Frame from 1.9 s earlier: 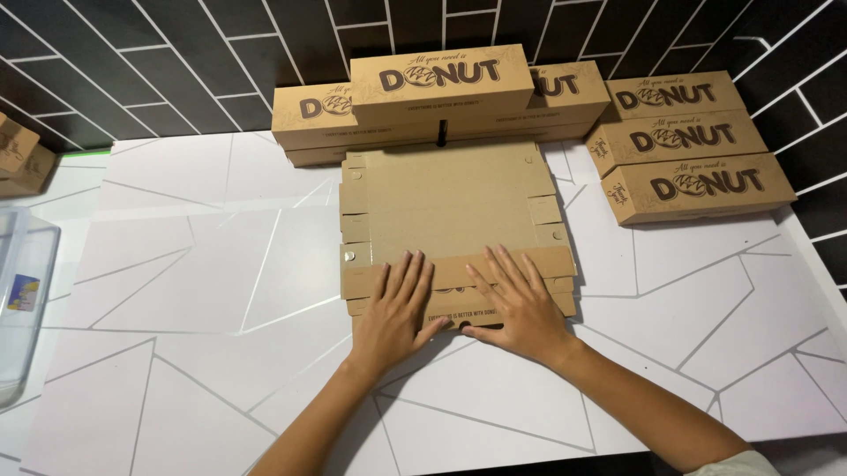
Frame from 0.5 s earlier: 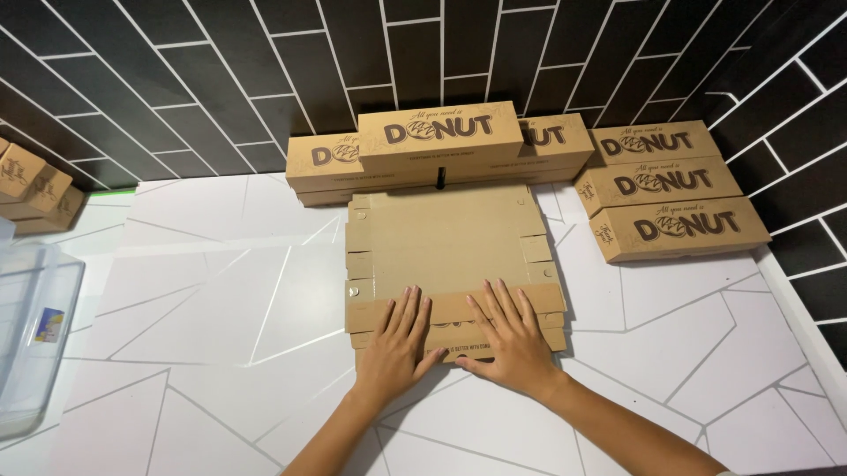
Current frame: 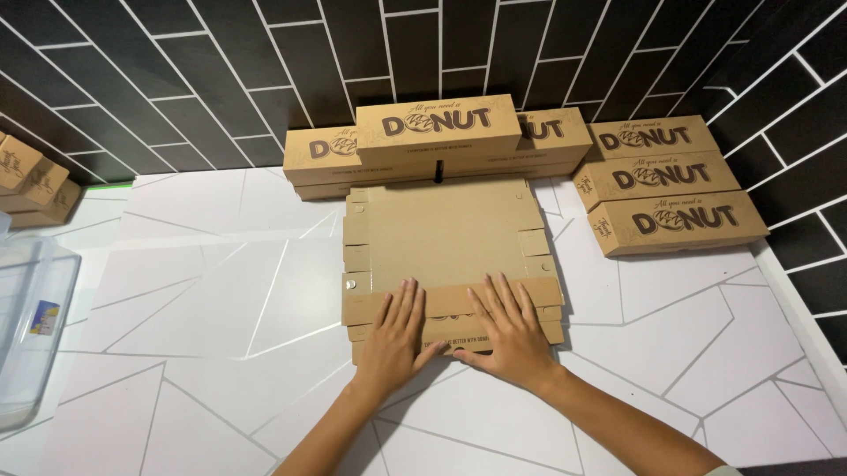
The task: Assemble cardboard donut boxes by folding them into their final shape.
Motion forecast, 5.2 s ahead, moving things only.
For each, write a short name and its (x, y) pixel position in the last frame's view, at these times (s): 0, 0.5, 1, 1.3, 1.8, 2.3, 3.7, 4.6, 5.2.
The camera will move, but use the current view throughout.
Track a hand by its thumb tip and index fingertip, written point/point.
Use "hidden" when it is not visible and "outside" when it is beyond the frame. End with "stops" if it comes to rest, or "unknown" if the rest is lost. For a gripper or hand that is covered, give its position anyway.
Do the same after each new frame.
right hand: (454, 356)/(466, 293) (453, 361)/(454, 306) (451, 358)/(453, 304) (452, 358)/(455, 303) (457, 355)/(457, 301) (464, 341)/(470, 292) (466, 344)/(455, 308) (464, 339)/(460, 301) (460, 343)/(457, 300)

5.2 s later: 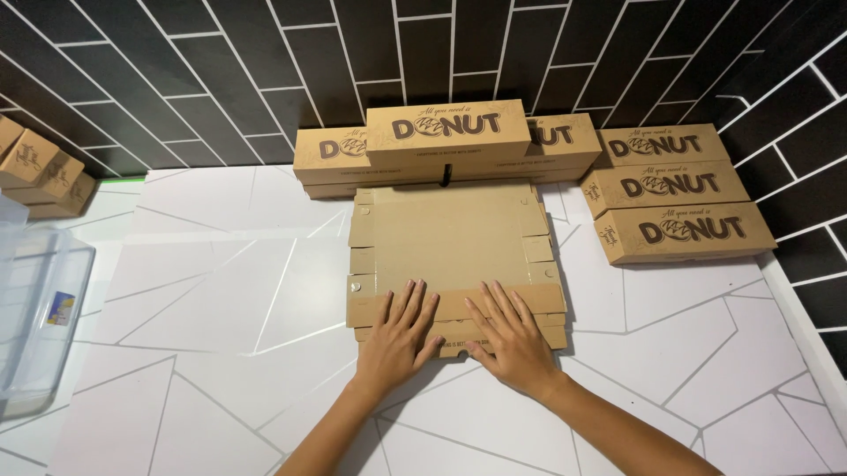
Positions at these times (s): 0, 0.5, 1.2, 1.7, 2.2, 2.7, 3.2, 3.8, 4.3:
left hand: (444, 338)/(437, 294) (444, 338)/(437, 294) (450, 341)/(439, 293) (452, 344)/(445, 298) (454, 351)/(450, 301) (409, 325)/(405, 304) (358, 256)/(339, 253) (359, 259)/(355, 251) (352, 235)/(347, 227)
right hand: (465, 344)/(464, 301) (460, 351)/(470, 296) (463, 341)/(471, 293) (460, 346)/(459, 303) (463, 344)/(457, 305) (509, 312)/(505, 289) (546, 244)/(554, 244) (545, 250)/(548, 240) (551, 230)/(556, 221)

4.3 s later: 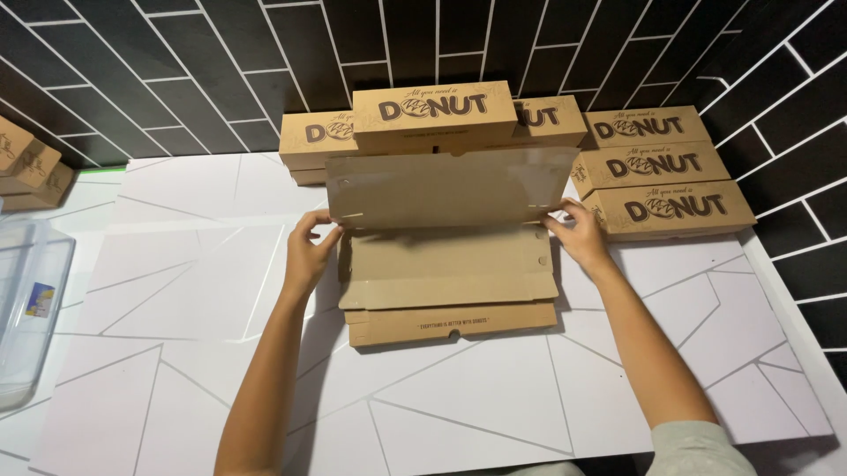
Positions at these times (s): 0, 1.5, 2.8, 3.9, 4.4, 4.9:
left hand: (342, 226)/(337, 218) (427, 255)/(424, 217) (438, 252)/(417, 221) (435, 247)/(411, 218) (434, 248)/(409, 218) (430, 248)/(404, 218)
right hand: (541, 217)/(545, 208) (540, 197)/(521, 186) (441, 251)/(444, 218) (441, 250)/(439, 218) (435, 249)/(436, 221) (436, 242)/(446, 215)

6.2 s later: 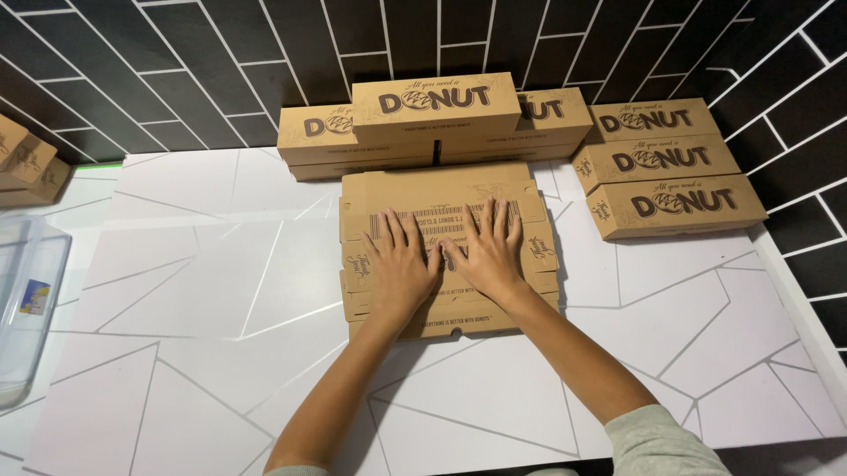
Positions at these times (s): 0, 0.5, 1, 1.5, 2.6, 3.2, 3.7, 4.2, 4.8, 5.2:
flat brown cardboard donut box blank: (446, 234) (446, 234) (447, 234) (446, 235) (447, 234) (444, 234) (446, 251) (446, 235) stops
left hand: (438, 247)/(413, 216) (439, 245)/(411, 214) (439, 245)/(419, 215) (439, 246)/(423, 217) (436, 247)/(431, 217) (436, 255)/(429, 226) (417, 355)/(430, 299) (420, 273)/(431, 233) (415, 242)/(430, 210) (449, 272)/(437, 227)
right hand: (443, 241)/(461, 209) (444, 240)/(458, 210) (442, 246)/(447, 215) (444, 247)/(446, 216) (442, 249)/(445, 217) (440, 264)/(435, 237) (470, 365)/(453, 299) (491, 256)/(459, 237) (490, 232)/(460, 214) (454, 265)/(446, 230)

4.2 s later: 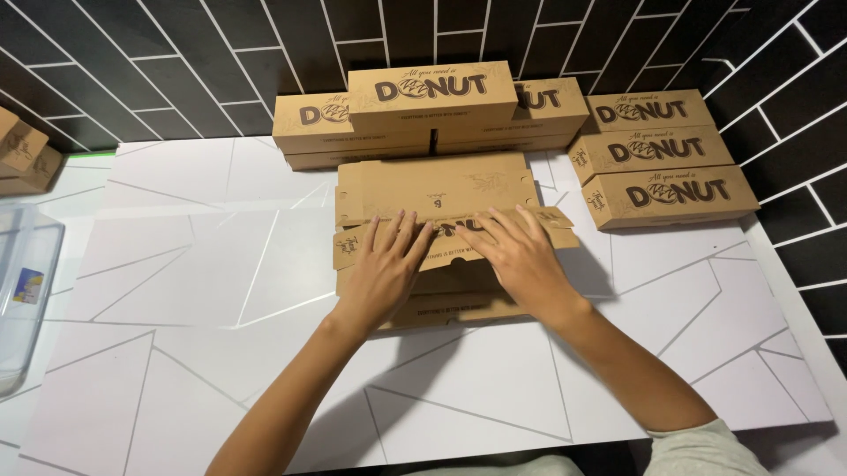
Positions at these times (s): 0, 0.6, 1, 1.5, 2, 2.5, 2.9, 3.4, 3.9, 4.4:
left hand: (418, 268)/(430, 227) (413, 236)/(428, 203) (447, 266)/(435, 221) (432, 231)/(413, 199) (430, 226)/(394, 198) (426, 226)/(395, 198) (427, 227)/(400, 198) (425, 228)/(405, 198) (425, 229)/(416, 200) (425, 229)/(419, 200)
right hand: (489, 250)/(458, 231) (489, 226)/(459, 207) (452, 260)/(444, 224) (443, 229)/(456, 196) (453, 220)/(469, 188) (451, 224)/(463, 192) (454, 222)/(464, 191) (451, 227)/(451, 198) (449, 231)/(443, 203) (448, 231)/(450, 199)

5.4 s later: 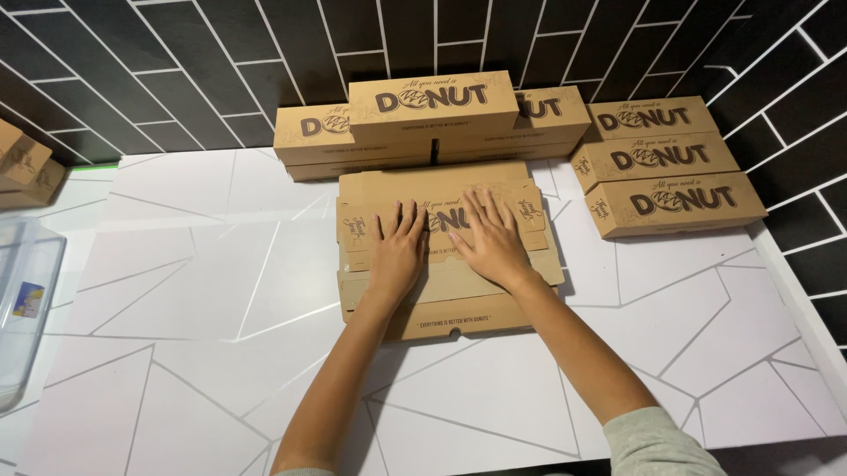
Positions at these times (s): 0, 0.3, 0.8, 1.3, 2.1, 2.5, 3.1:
left hand: (426, 235)/(424, 208) (425, 233)/(406, 204) (425, 233)/(419, 206) (425, 234)/(419, 208) (428, 236)/(416, 206) (426, 239)/(435, 212) (432, 236)/(407, 205)
right hand: (450, 234)/(466, 192) (454, 226)/(478, 186) (453, 232)/(465, 197) (448, 236)/(453, 207) (447, 239)/(445, 210) (455, 232)/(447, 208) (452, 232)/(458, 202)

